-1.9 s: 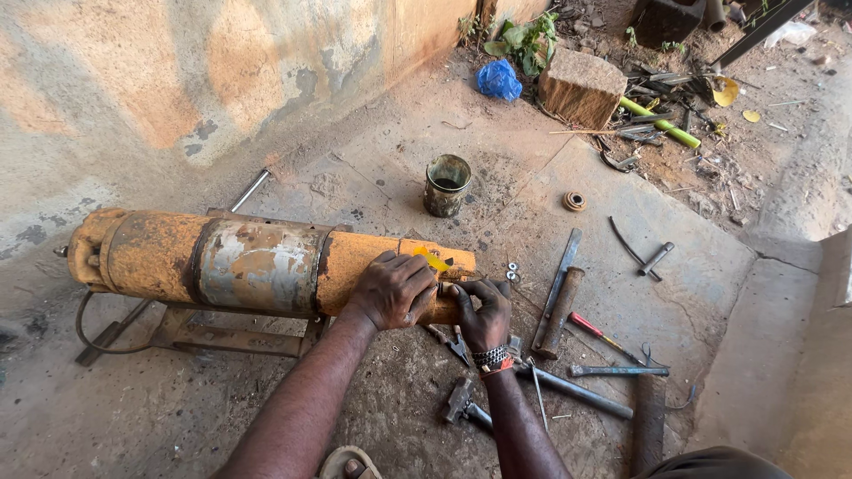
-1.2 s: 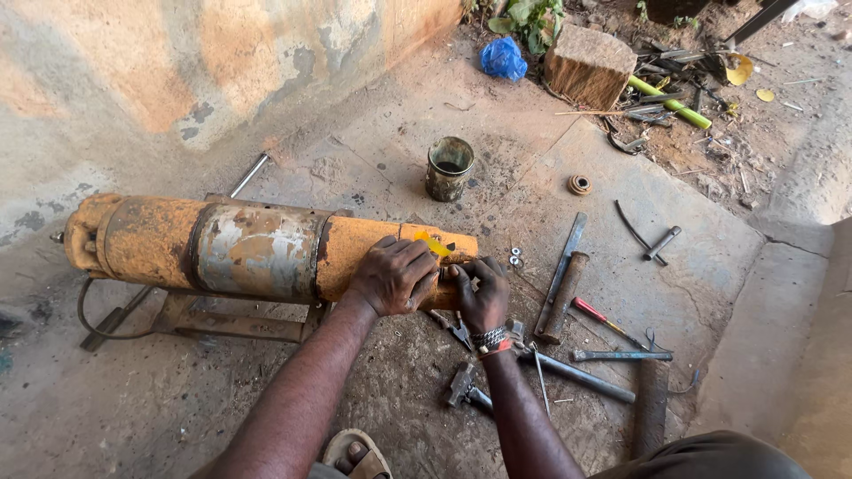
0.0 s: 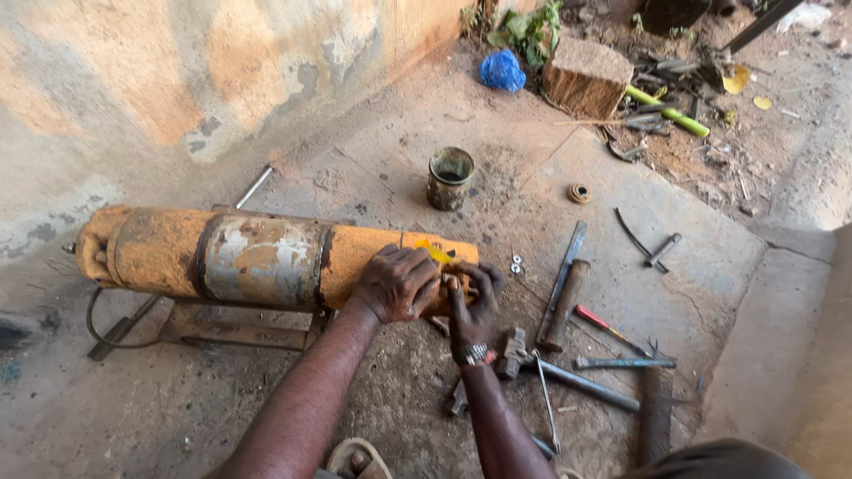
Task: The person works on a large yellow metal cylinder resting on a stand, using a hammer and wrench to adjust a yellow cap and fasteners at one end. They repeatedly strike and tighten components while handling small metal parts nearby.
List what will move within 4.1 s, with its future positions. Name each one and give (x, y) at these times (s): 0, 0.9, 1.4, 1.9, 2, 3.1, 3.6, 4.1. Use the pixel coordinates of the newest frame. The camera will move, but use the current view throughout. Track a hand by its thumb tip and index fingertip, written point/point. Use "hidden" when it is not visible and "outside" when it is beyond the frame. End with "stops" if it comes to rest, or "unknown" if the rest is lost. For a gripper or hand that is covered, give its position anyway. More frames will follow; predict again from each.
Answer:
silver combination wrench: (547, 402) (547, 402) (547, 402) (547, 402) (547, 402) (541, 391) (551, 318) (450, 365)
left hand: (436, 280)/(429, 273) (426, 279)/(427, 266) (428, 276)/(428, 268) (428, 274)/(428, 267) (428, 274)/(427, 268) (426, 275)/(425, 268) (424, 272)/(430, 261) (419, 269)/(428, 264)
right hand: (450, 275)/(457, 281) (453, 276)/(457, 279) (449, 278)/(452, 273) (449, 279)/(453, 275) (452, 282)/(458, 281) (531, 403)/(543, 409) (525, 301)/(523, 298) (452, 329)/(455, 319)

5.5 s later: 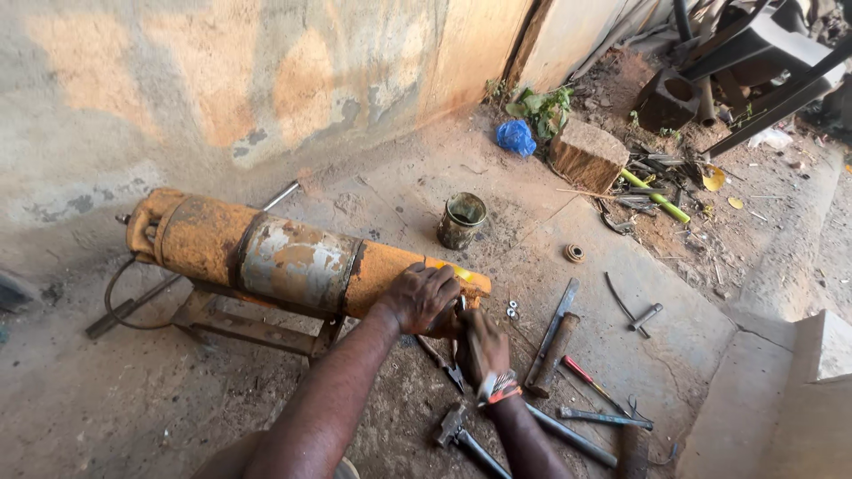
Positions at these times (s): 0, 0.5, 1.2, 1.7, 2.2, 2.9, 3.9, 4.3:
silver combination wrench: (474, 354) (474, 357) (510, 322) (483, 349) (520, 312) (530, 335) (535, 308) (480, 348)
right hand: (461, 314)/(463, 309) (461, 325)/(461, 319) (464, 302)/(463, 305) (462, 311)/(466, 309) (475, 299)/(470, 304) (496, 305)/(486, 308) (488, 295)/(482, 302) (465, 309)/(465, 309)

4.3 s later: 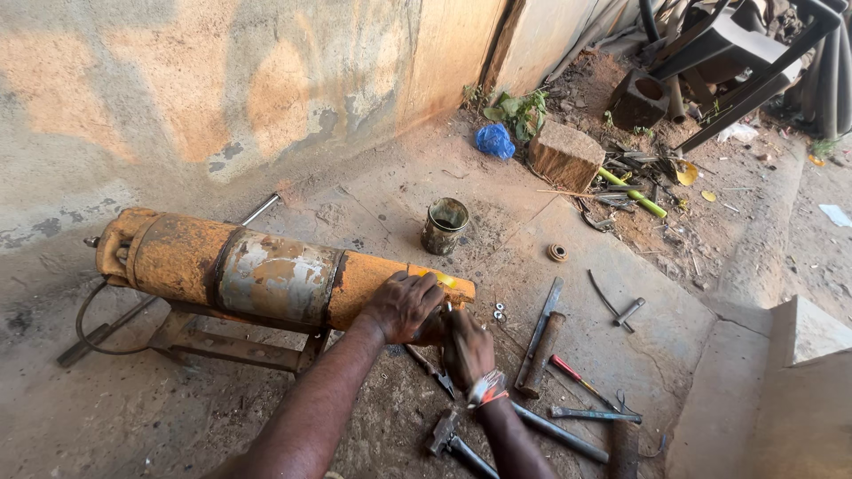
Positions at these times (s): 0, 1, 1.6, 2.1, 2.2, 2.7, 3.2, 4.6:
silver combination wrench: (465, 357) (449, 382) (498, 346) (480, 299) (480, 296) (456, 373) (490, 301) (465, 384)
right hand: (449, 317)/(449, 316) (441, 342)/(443, 339) (467, 308)/(464, 313) (452, 302)/(450, 309) (457, 295)/(455, 306) (444, 337)/(446, 333) (465, 294)/(460, 307) (448, 336)/(446, 343)

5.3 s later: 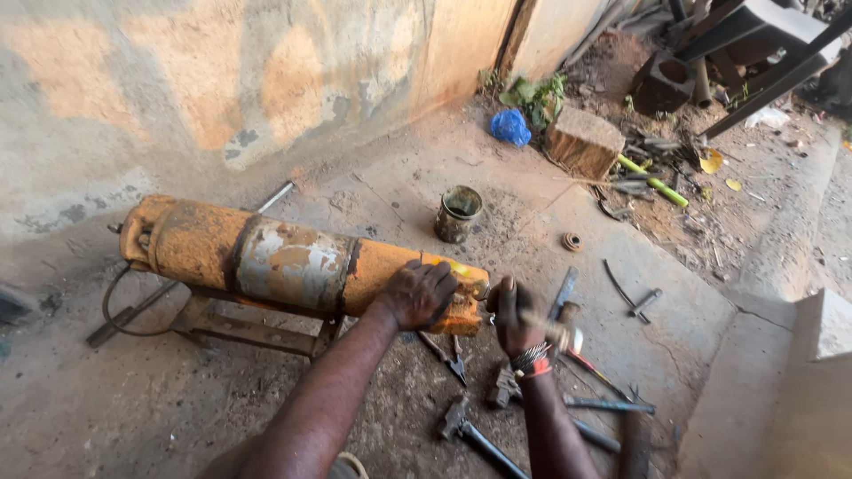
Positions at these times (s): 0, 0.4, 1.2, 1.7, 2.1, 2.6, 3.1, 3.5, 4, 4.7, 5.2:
large yellow metal cylinder: (298, 266) (298, 266) (298, 266) (298, 266) (305, 272) (313, 278) (322, 272) (318, 272) (315, 265) (305, 271) (305, 271)
silver combination wrench: (537, 323) (478, 357) (476, 361) (545, 284) (508, 422) (518, 446) stops
yellow and black wire leads: (455, 267) (455, 268) (455, 272) (455, 273) (461, 273) (460, 345) (458, 418) (473, 342) (484, 325) (506, 291) (528, 313)
left hand: (442, 288)/(444, 282) (444, 291)/(445, 283) (444, 294)/(444, 283) (448, 296)/(447, 286) (447, 287)/(453, 290) (444, 304)/(443, 310) (468, 387)/(462, 382) (478, 320)/(479, 274) (468, 321)/(490, 258) (517, 300)/(515, 281) (535, 307)/(520, 300)
right hand: (501, 279)/(485, 302) (466, 317)/(464, 322) (462, 318)/(463, 328) (501, 269)/(494, 295) (506, 437)/(522, 447) (502, 394)/(511, 402) (488, 357)/(468, 345) (502, 325)/(483, 337) (459, 330)/(453, 316) (520, 302)/(522, 290) (534, 325)/(544, 313)

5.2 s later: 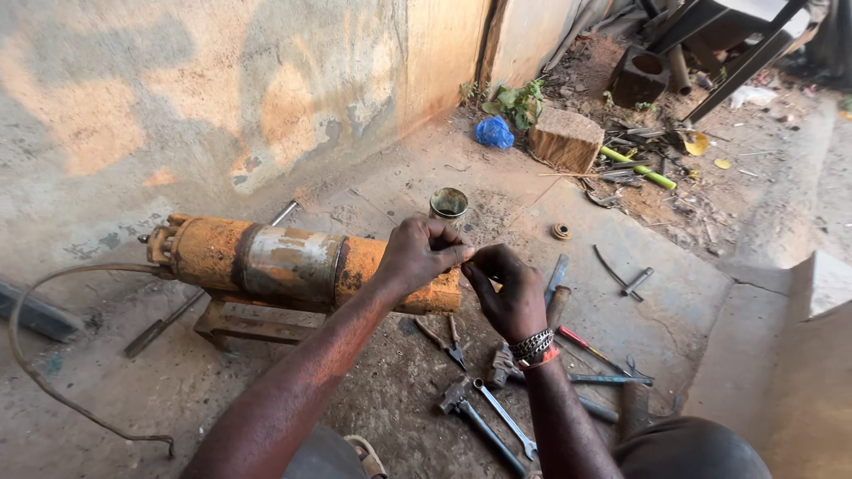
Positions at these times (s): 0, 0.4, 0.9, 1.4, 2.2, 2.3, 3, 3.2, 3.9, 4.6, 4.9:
yellow and black wire leads: (466, 259) (470, 266) (446, 305) (467, 290) (463, 281) (473, 275) (499, 307) hidden hidden hidden hidden
left hand: (471, 254)/(461, 251) (460, 243)/(452, 244) (467, 282)/(458, 277) (472, 276)/(464, 272) (478, 291)/(476, 283) (472, 279)/(470, 274) (436, 263)/(433, 252) (439, 264)/(433, 248) (428, 268)/(428, 269) (419, 263)/(423, 269) (418, 273)/(426, 267)
right hand: (471, 268)/(479, 258) (477, 278)/(482, 283) (463, 312)/(505, 245) (453, 297)/(464, 275) (459, 302)/(474, 264) (460, 289)/(474, 264) (417, 305)/(439, 291) (417, 307)/(435, 294) (439, 289)/(438, 292) (445, 254)/(444, 251) (452, 296)/(442, 276)

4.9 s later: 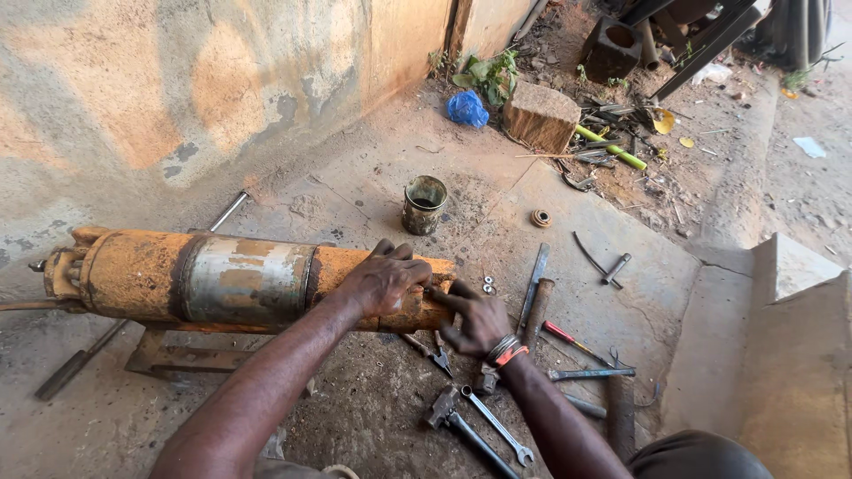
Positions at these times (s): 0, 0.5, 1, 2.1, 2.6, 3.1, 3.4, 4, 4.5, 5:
left hand: (405, 290)/(416, 284) (405, 286)/(424, 285) (415, 289)/(420, 290) (402, 287)/(419, 285) (418, 299)/(418, 289) (417, 277)/(413, 282) (419, 276)/(412, 281) stops
right hand: (447, 317)/(434, 293) (432, 295)/(431, 292) (428, 265)/(427, 257) (433, 282)/(433, 282) (423, 256)/(425, 248) (487, 302)/(490, 301) (466, 308)/(477, 311) (490, 269)/(489, 263) (484, 277)/(487, 272) (485, 279)/(485, 275)

